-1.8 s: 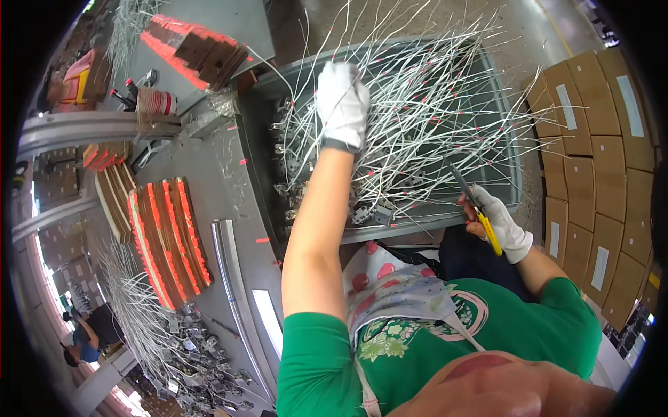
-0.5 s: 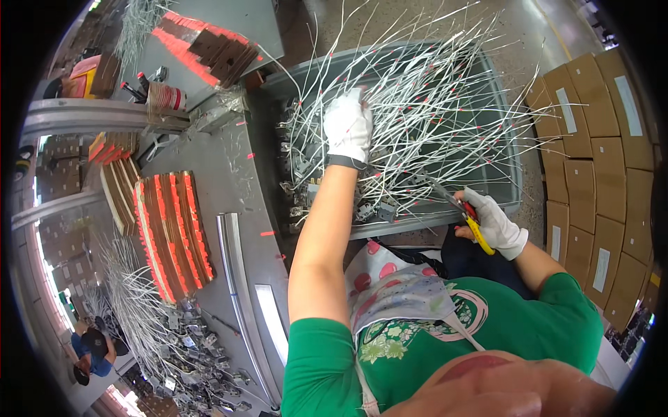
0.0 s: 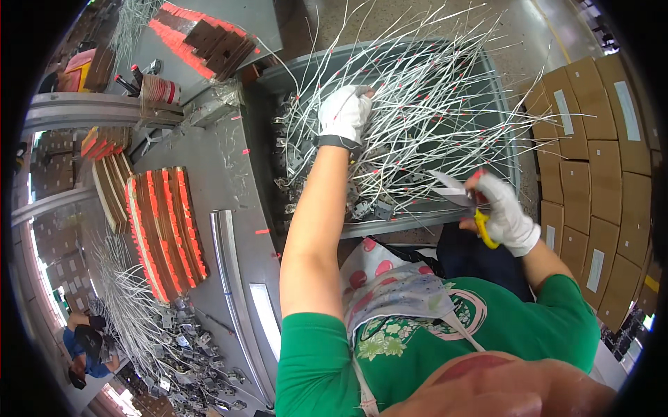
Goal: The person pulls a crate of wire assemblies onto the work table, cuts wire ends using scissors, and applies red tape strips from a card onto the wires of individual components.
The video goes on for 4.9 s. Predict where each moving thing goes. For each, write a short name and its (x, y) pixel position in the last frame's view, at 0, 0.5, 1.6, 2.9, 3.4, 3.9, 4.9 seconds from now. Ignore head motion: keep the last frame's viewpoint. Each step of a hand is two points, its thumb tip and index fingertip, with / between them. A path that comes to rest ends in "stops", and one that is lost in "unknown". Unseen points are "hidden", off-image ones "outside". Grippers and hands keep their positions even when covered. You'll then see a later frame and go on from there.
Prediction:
scissors with red and yellow handles: (472, 202) (455, 76) (447, 76) (450, 79) (448, 80) (474, 59) (371, 239)
left hand: (369, 96)/(366, 93) (372, 105)/(365, 98) (380, 112)/(381, 107) (380, 113)/(377, 106) (380, 112)/(378, 106) (381, 109)/(378, 101) (369, 239)/(383, 202)
right hand: (461, 227)/(467, 191) (466, 89)/(448, 58) (467, 80)/(438, 57) (466, 86)/(439, 60) (464, 91)/(432, 63) (463, 72)/(449, 42) (404, 241)/(391, 188)

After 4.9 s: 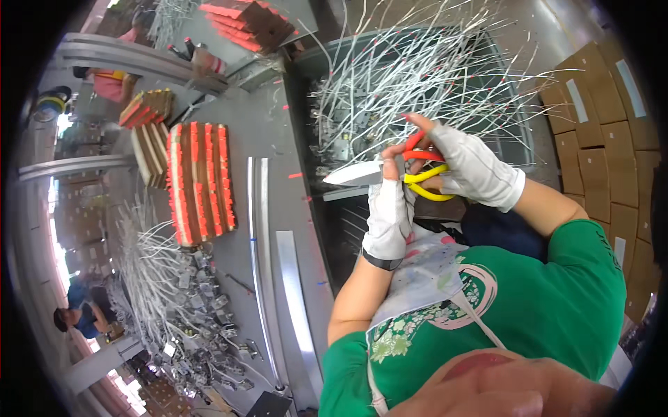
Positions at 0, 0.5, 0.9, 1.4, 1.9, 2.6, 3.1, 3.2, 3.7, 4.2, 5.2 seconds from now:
scissors with red and yellow handles: (397, 170) (226, 118) (225, 107) (242, 108) stops
metal component with white wire: hidden hidden hidden hidden hidden hidden hidden (469, 217) (451, 207) (446, 217) (447, 226)
left hand: (396, 162)/(408, 141) (216, 92)/(221, 100) (223, 72)/(211, 61) (295, 168)/(267, 153) (332, 241)/(311, 233) (385, 238)/(375, 227) (455, 220)/(456, 205) (462, 223)/(464, 205) (460, 223)/(457, 227) (448, 219)/(447, 226) (441, 214)/(442, 221)
right hand: (428, 177)/(413, 118) (500, 160)/(511, 113) (498, 192)/(494, 162) (487, 202)/(478, 195) (476, 208)/(478, 198) (479, 214)/(479, 209) (481, 214)/(473, 209) (489, 218)/(480, 212) (486, 157)/(492, 147) (483, 151)/(487, 141) (445, 159)/(444, 145)

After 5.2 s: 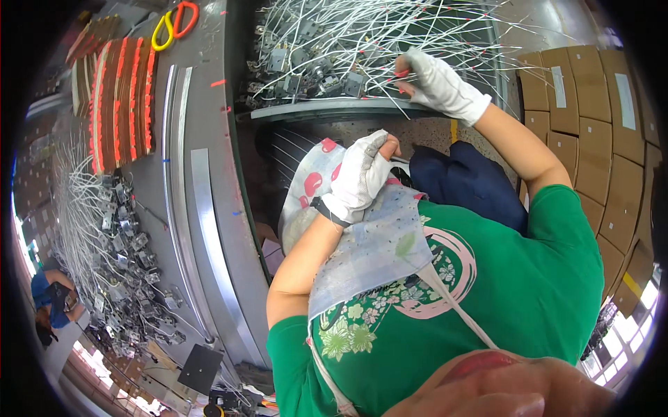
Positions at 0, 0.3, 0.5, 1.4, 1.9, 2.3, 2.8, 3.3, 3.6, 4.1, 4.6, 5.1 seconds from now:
metal component with white wire: (399, 160) (394, 161) (393, 162) (352, 152) hidden hidden hidden hidden hidden hidden hidden hidden
left hand: (392, 143)/(393, 153) (389, 143)/(388, 152) (387, 142)/(387, 151) (213, 216)/(181, 146) (162, 231)/(155, 212) (217, 197)/(199, 175) (189, 201)/(204, 193) (194, 179)/(200, 165) (200, 183)/(201, 172) (200, 175)/(204, 174) (195, 193)/(194, 189) (102, 293)/(90, 301)
right hand: (404, 85)/(406, 68) (394, 81)/(395, 76) (393, 80)/(389, 74) (521, 6)/outside (421, 9)/(410, 7) (188, 169)/(177, 123) (203, 193)/(163, 179) (213, 185)/(184, 156) (232, 200)/(190, 187) (236, 189)/(196, 172) (236, 196)/(191, 187) (227, 167)/(191, 166)

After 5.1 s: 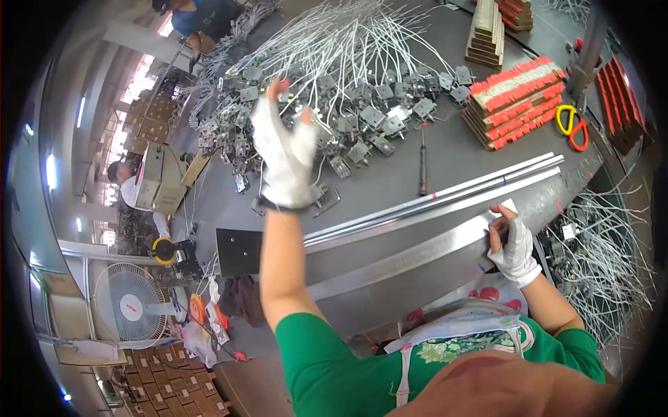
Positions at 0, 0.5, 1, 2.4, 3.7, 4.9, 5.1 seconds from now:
stack of cardboard cards with red tape strips: (516, 102) (516, 102) (516, 102) (536, 97) (548, 106) stops
metal component with white wire: hidden hidden hidden (413, 165) (488, 241) (495, 237) (504, 241)
red tape strip: hidden hidden hidden (506, 125) (565, 182) (549, 210) (555, 211)
left hand: (312, 105)/(286, 83) (355, 69)/(323, 72) (349, 64)/(318, 73) (431, 180)/(410, 154) (500, 246)/(504, 239) (514, 240)/(529, 226) (519, 247)/(534, 235)
right hand: (495, 230)/(499, 204) (497, 232)/(499, 211) (487, 242)/(490, 215) (493, 150)/(506, 128) (576, 186)/(561, 182) (555, 211)/(546, 212) (558, 209)/(548, 211)

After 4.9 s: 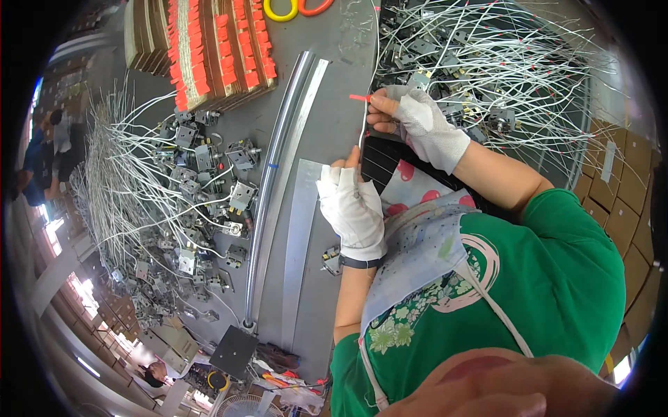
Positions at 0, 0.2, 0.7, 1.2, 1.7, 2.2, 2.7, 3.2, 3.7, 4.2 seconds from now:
metal component with white wire: (358, 156) (367, 154) (361, 166) (359, 157) (358, 146) (359, 147) (363, 156) (377, 155) (457, 44) hidden
metal component with white wire: hidden hidden hidden hidden hidden hidden (219, 205) (219, 205) (224, 200) (213, 276)
red tape strip: (368, 99) (371, 100) (393, 111) (376, 115) (380, 106) (371, 98) (371, 110) hidden hidden hidden
left hand: (356, 172)/(356, 147) (363, 181)/(364, 158) (357, 204)/(355, 186) (357, 194)/(356, 177) (357, 172)/(358, 152) (356, 171)/(357, 150) (354, 191)/(356, 172) (352, 209)/(366, 188) (265, 190)/(230, 190) (263, 226)/(246, 240)
right hand: (374, 95)/(368, 102) (369, 98)/(363, 107) (396, 111)/(391, 106) (387, 115)/(388, 107) (389, 102)/(393, 94) (381, 95)/(383, 87) (382, 107)/(388, 89) (417, 137)/(445, 105) (539, 10)/(531, 2) (334, 181)/(325, 149)

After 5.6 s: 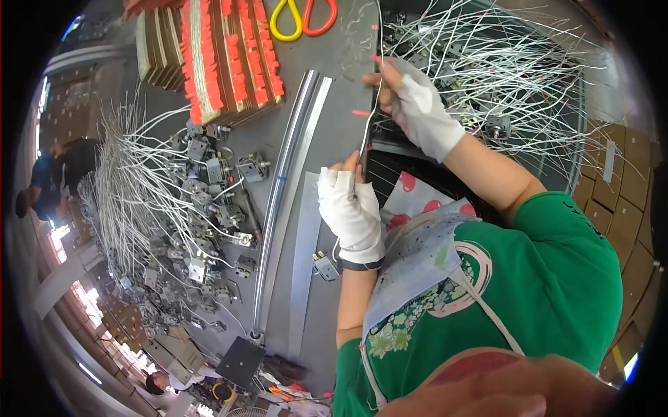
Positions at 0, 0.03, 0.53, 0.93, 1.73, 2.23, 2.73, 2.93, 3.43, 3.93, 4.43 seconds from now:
metal component with white wire: (361, 154) (362, 155) (364, 157) (365, 164) (368, 178) (425, 82) hidden hidden hidden hidden hidden
metal component with white wire: hidden hidden hidden hidden hidden (238, 191) (286, 253) (317, 291) (350, 248) (360, 166) (369, 149)
red tape strip: (377, 59) (387, 67) (379, 114) (374, 117) (395, 130) hidden hidden hidden hidden hidden hidden
red tape strip: hidden hidden hidden hidden hidden hidden (256, 80) (244, 134) (296, 113) (353, 86) (390, 95)
left hand: (353, 172)/(351, 156) (356, 173)/(354, 156) (361, 174)/(360, 154) (362, 183)/(361, 167) (353, 205)/(356, 190) (234, 170)/(223, 175) (297, 296)/(292, 246) (337, 344)/(337, 285) (348, 276)/(337, 258) (359, 191)/(356, 168) (370, 157)/(365, 133)
right hand: (376, 69)/(365, 74) (384, 74)/(376, 76) (385, 109)/(379, 115) (378, 115)/(365, 113) (407, 113)/(387, 98) (460, 35)/(456, 24) (246, 84)/(264, 88) (246, 144)/(256, 139) (318, 113)/(296, 113) (361, 85)/(349, 89) (390, 102)/(385, 101)

